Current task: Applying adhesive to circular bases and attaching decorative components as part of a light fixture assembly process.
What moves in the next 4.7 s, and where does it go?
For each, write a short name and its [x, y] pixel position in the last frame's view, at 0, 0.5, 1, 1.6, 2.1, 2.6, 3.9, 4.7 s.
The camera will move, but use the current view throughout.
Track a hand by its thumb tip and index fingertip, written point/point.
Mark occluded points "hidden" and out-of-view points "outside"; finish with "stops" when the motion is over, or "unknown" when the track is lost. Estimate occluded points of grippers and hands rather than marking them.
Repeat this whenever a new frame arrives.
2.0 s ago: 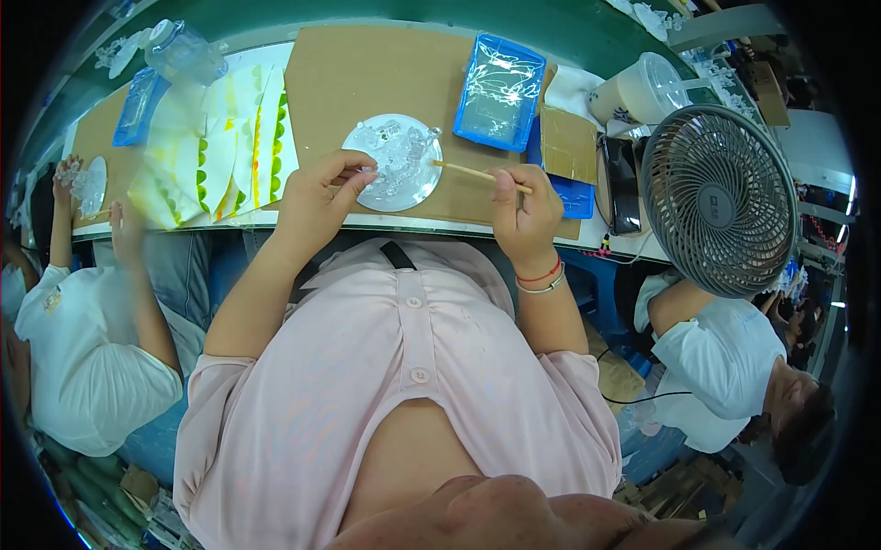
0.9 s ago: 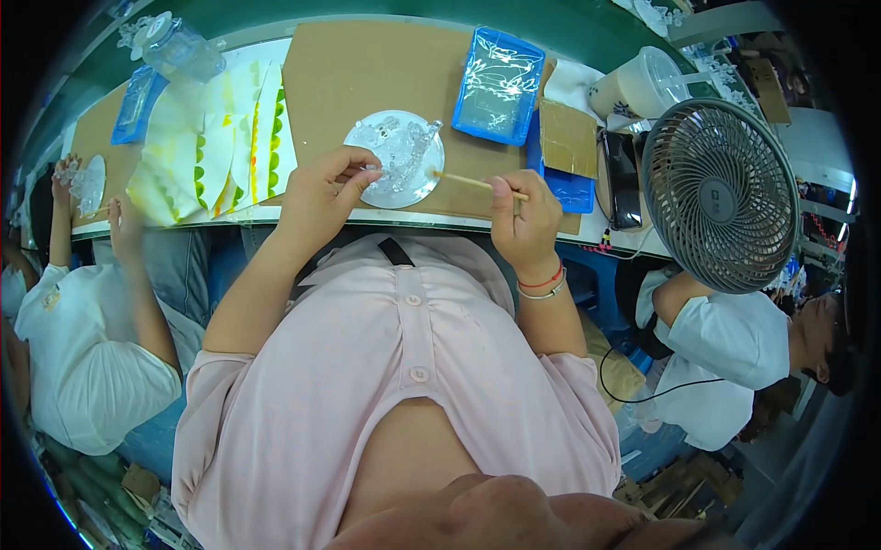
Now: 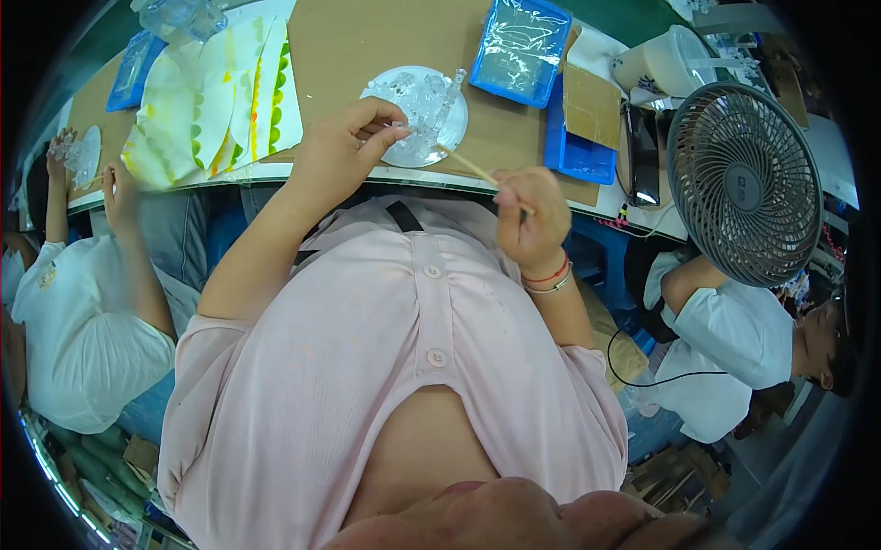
white round base with clear ornament: [416, 117] [420, 117] [418, 118] [417, 115] outside [602, 1] stops
wooden-handled glue brush: [478, 170] [454, 189] [486, 177] [518, 159] [583, 194] [596, 214] [657, 281] [620, 218]
blue bin with cardboard cover: [585, 124] [585, 124] [585, 124] [585, 124] [585, 124] [585, 124] [566, 193] [523, 179]
left hand: [399, 133]/[396, 121] [410, 133]/[403, 122] [410, 132]/[404, 121] [406, 130]/[405, 119] outside [553, 57]/[575, 24] [537, 192]/[569, 159] [499, 174]/[540, 149]
right hand: [500, 183]/[504, 186] [465, 196]/[470, 195] [504, 178]/[509, 181] [550, 171]/[540, 170] [559, 285]/[568, 260] [570, 269]/[576, 266] [518, 313]/[596, 329] [573, 297]/[585, 274]

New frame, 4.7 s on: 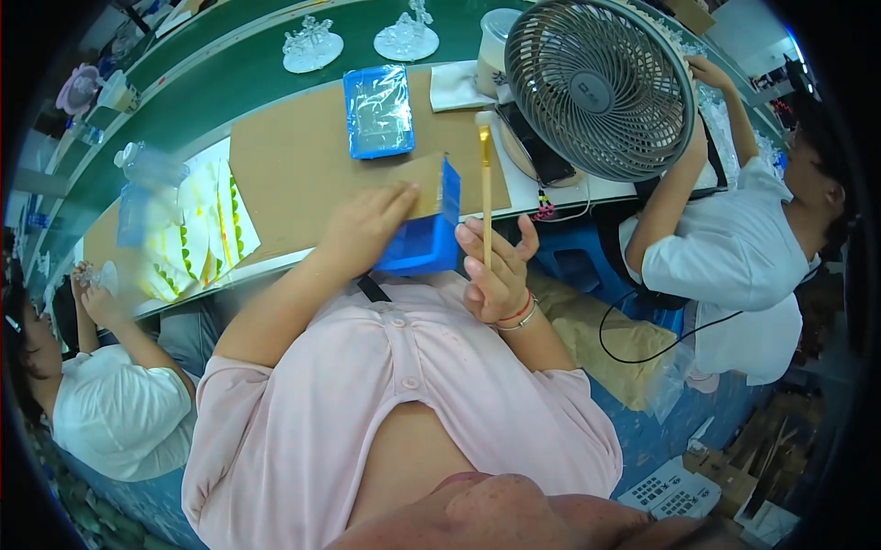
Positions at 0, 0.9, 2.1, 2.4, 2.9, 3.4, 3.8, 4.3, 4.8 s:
wooden-handled glue brush: [486, 199] [432, 145] [440, 153] stops
blue bin with cardboard cover: [417, 214] [321, 228] [361, 223] stops
tan sack with clear plastic liner: [613, 346] [613, 346] [613, 346] [606, 355] [601, 368] [629, 377] [633, 369] [618, 377] [591, 378]
small blue plastic scoop tray: hidden hidden hidden hidden [615, 360] [599, 359] [587, 359] [573, 358] [542, 356]
left hand: [397, 219]/[415, 184] [315, 242]/[325, 212] [430, 274]/[457, 255] [509, 301]/[536, 297] [563, 355]/[591, 342] [551, 334]/[579, 326] [552, 348]/[580, 344] [552, 329]/[579, 326] [514, 318]/[549, 311]
right hand: [469, 286]/[464, 260] [449, 138]/[455, 144] [599, 372]/[617, 376] [575, 376]/[575, 376] [483, 343]/[479, 340] [590, 373]/[586, 363] [566, 318]/[571, 309] [557, 378]/[555, 373] [509, 370]/[508, 363]

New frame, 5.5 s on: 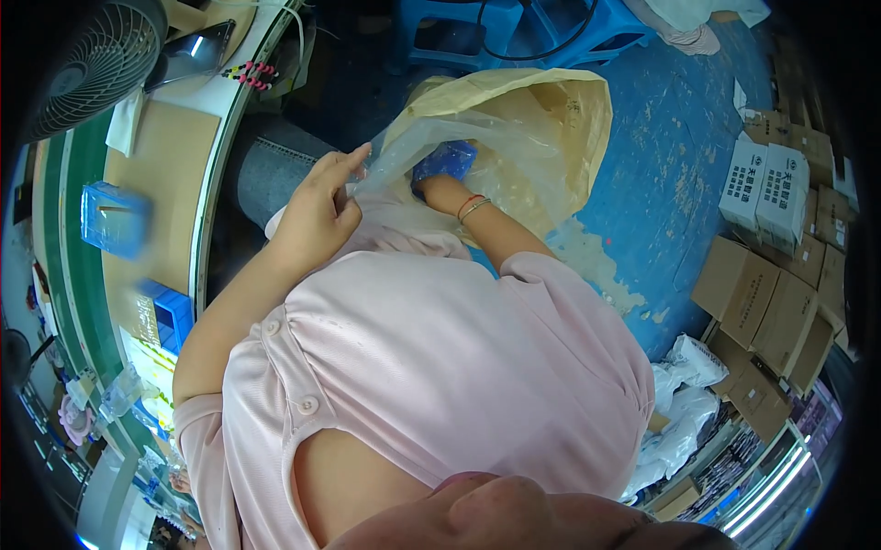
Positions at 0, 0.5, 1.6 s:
right hand: [425, 196]/[420, 189] [429, 194]/[424, 189] [421, 184]/[436, 160]

